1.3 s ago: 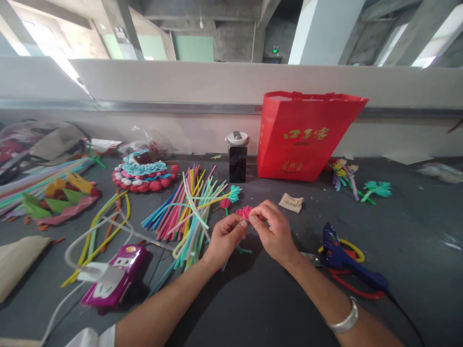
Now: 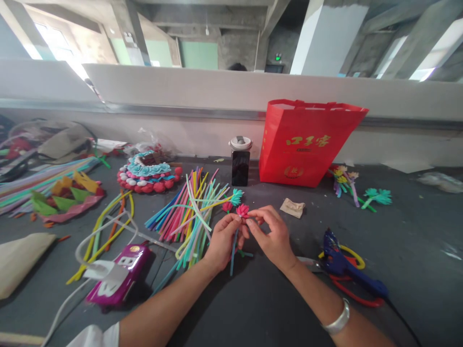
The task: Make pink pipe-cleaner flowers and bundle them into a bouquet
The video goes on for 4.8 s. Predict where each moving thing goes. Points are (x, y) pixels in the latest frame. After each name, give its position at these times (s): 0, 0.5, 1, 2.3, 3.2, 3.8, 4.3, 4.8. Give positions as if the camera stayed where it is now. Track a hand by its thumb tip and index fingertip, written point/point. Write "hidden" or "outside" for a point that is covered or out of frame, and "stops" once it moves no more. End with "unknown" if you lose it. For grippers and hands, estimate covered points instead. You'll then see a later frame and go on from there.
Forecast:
left hand: (242, 217)/(243, 224) (250, 223)/(249, 230) (247, 219)/(246, 226) (246, 220)/(246, 227) (251, 223)/(248, 231) (243, 218)/(245, 225) (249, 222)/(247, 231) (248, 222)/(246, 229)
right hand: (252, 220)/(250, 217) (254, 217)/(252, 223) (255, 216)/(251, 219) (252, 220)/(249, 220) (255, 218)/(254, 226) (253, 221)/(252, 220) (253, 220)/(252, 226) (253, 220)/(252, 224)

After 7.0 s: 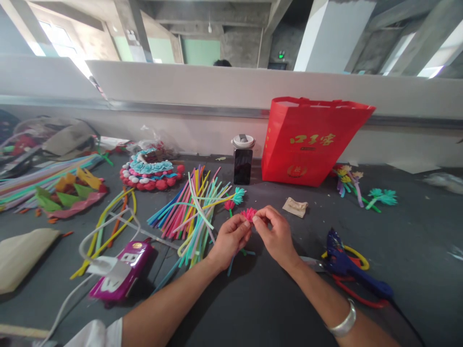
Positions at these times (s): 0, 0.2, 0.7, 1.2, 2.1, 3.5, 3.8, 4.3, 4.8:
pink pipe-cleaner flower with blue stem: (248, 215) (248, 215) (245, 213) (248, 213) hidden (250, 201) (253, 205) (254, 208) (256, 208)
right hand: (256, 217)/(256, 225) (259, 214)/(256, 220) (255, 217)/(254, 217) (254, 217)/(254, 222) (220, 261)/(217, 258) (172, 280)/(189, 268) (142, 310)/(168, 291) (170, 280)/(184, 271) (168, 287)/(182, 274)

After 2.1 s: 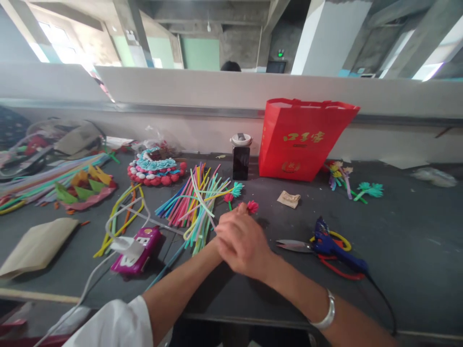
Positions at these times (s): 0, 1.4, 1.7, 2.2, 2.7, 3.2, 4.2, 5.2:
right hand: (220, 237)/(217, 235) (180, 254)/(194, 246) (157, 275)/(176, 264) (178, 256)/(189, 251) (176, 262)/(187, 252) (180, 258)/(190, 252) (179, 256)/(192, 252) (232, 205)/(239, 184)

